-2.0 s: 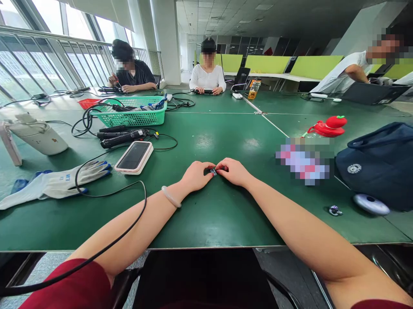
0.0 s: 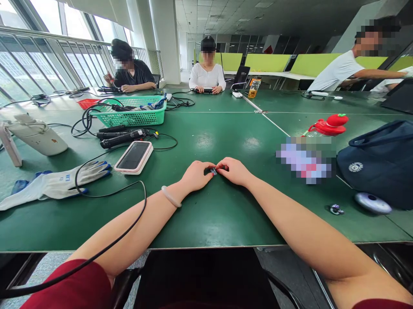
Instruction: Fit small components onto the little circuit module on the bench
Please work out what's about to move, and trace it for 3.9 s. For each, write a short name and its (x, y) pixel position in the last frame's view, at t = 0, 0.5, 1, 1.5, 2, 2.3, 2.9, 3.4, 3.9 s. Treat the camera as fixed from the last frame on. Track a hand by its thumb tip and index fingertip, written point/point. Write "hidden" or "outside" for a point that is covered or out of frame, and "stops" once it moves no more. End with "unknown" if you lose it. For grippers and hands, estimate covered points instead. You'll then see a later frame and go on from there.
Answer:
small circuit module: (214, 172) (213, 171) (213, 167) stops
left hand: (213, 173)/(217, 168) (217, 176)/(217, 166) (212, 171)/(218, 160) (209, 165)/(213, 159) (209, 164)/(212, 158) (208, 163)/(211, 157) (211, 165)/(212, 157) stops

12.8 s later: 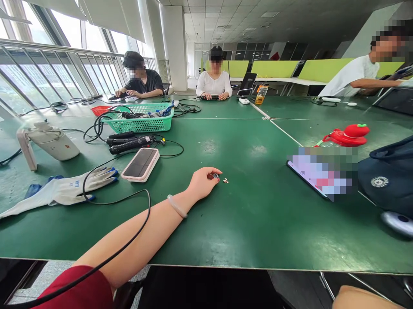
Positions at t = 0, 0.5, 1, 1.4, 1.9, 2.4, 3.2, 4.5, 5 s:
left hand: (217, 180)/(221, 175) (220, 179)/(220, 173) (216, 180)/(220, 173) (219, 180)/(218, 173) (218, 183)/(216, 177) (220, 184)/(216, 178) (223, 184)/(218, 179) (218, 183)/(216, 177) (224, 186)/(218, 181)

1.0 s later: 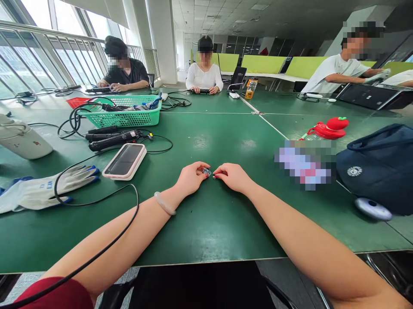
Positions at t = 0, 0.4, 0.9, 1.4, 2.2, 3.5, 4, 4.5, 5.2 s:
left hand: (206, 175)/(209, 168) (208, 176)/(208, 169) (208, 178)/(206, 173) (210, 179)/(206, 174) (213, 179)/(208, 174) (207, 178)/(205, 173) (214, 182)/(208, 177) (211, 180)/(207, 175) (215, 183)/(209, 178)

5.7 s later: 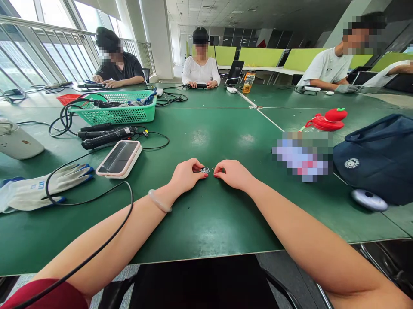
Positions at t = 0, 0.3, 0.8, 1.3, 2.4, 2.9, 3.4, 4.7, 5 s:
left hand: (208, 175)/(203, 170) (211, 174)/(204, 171) (212, 173)/(205, 168) (212, 173)/(205, 168) (212, 166)/(204, 166) (211, 166)/(204, 164) (212, 170)/(206, 167) (213, 173)/(207, 168) (212, 174)/(206, 168)
right hand: (217, 174)/(216, 177) (213, 166)/(212, 169) (211, 166)/(211, 168) (210, 167)/(211, 169) (212, 163)/(213, 166) (220, 166)/(216, 164) (215, 169)/(215, 172) (226, 170)/(224, 173) (224, 165)/(223, 169)

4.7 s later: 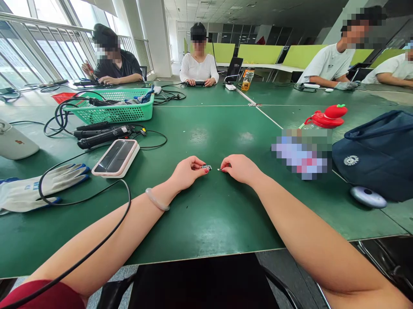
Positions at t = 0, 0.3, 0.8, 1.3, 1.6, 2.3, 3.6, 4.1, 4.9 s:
tiny metal component: (219, 169) (217, 166) (214, 165) (209, 170) hidden hidden hidden hidden hidden
right hand: (224, 169)/(222, 172) (222, 163)/(221, 168) (220, 162)/(218, 168) (213, 166)/(210, 170) (213, 168)/(211, 173) (211, 166)/(209, 170) stops

